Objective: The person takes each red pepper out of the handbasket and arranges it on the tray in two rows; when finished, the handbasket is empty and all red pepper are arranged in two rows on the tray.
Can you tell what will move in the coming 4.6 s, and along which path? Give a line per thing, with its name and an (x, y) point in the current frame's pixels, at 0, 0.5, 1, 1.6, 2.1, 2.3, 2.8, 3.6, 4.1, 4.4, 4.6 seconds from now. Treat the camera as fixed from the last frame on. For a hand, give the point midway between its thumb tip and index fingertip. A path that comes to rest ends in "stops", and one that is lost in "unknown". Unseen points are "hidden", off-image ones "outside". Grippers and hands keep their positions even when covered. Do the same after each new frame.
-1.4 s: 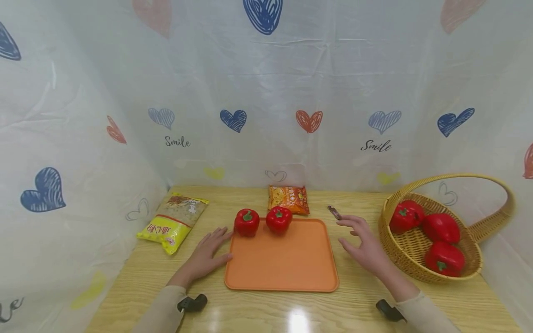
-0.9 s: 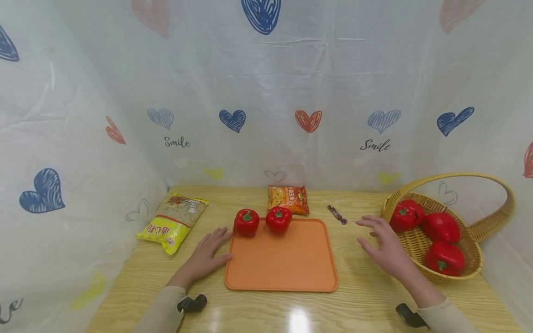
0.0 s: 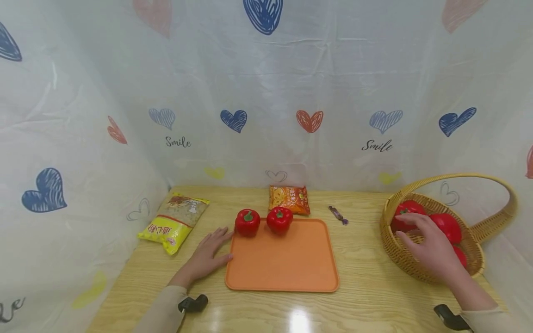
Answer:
red bell pepper: (405, 219) (405, 219) (405, 219) (405, 218) (405, 220) (405, 221) (409, 226) (411, 230) (414, 232) stops
right hand: (397, 229) (408, 220) (408, 212) (401, 212) (398, 216) (398, 218) (403, 224) (407, 226) (410, 225) stops

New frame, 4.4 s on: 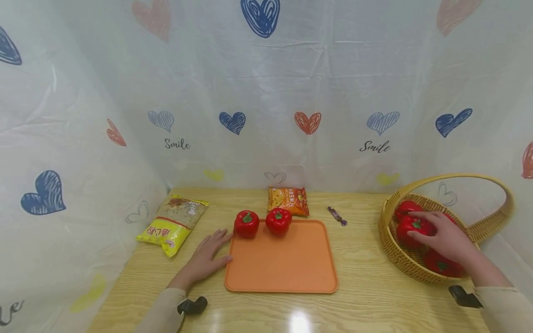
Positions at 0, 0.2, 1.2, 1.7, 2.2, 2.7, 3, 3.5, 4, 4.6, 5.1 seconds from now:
red bell pepper: (414, 231) (415, 231) (412, 233) (405, 233) (395, 233) (383, 235) (374, 235) (358, 234) (344, 233) (325, 229) (317, 225)
right hand: (410, 226) (411, 227) (407, 227) (399, 228) (390, 230) (377, 231) (368, 232) (352, 232) (337, 230) (318, 226) (310, 224)

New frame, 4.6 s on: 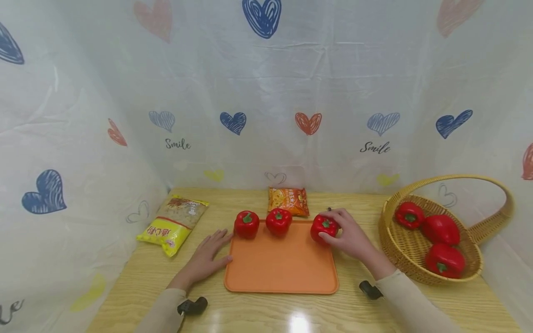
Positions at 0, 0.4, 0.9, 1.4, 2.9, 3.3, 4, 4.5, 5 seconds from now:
red bell pepper: (325, 229) (317, 226) (313, 225) stops
right hand: (319, 227) (310, 224) (306, 223) (307, 222) (322, 226) (334, 230) (366, 235) (390, 239) (414, 244)

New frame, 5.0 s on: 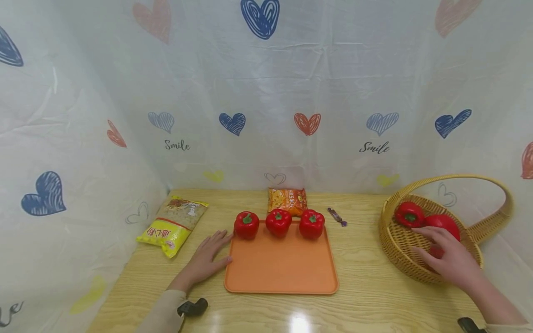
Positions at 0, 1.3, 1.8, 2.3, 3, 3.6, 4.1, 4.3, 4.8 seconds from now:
red bell pepper: (438, 253) (420, 251) (417, 250) (417, 249) (420, 250) stops

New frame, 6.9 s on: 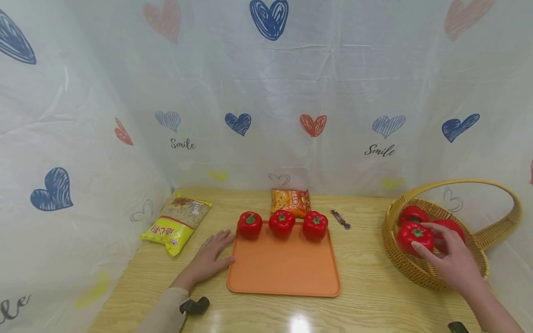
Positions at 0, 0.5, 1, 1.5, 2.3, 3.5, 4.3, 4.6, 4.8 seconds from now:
red bell pepper: (415, 239) (404, 239) (388, 242) (369, 244) (336, 247) (291, 250) (261, 248) (255, 248) (252, 248)
right hand: (419, 238) (407, 239) (391, 241) (370, 244) (335, 247) (290, 249) (259, 248) (252, 248) (250, 247)

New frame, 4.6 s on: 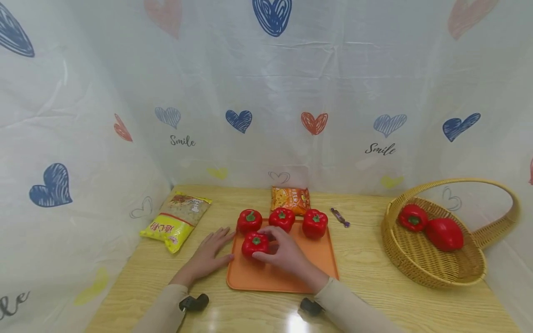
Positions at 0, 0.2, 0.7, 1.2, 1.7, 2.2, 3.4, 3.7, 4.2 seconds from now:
right hand: (253, 245) (250, 245) (246, 244) (244, 244) (245, 244) (253, 244) (298, 247) (319, 245) (354, 240)

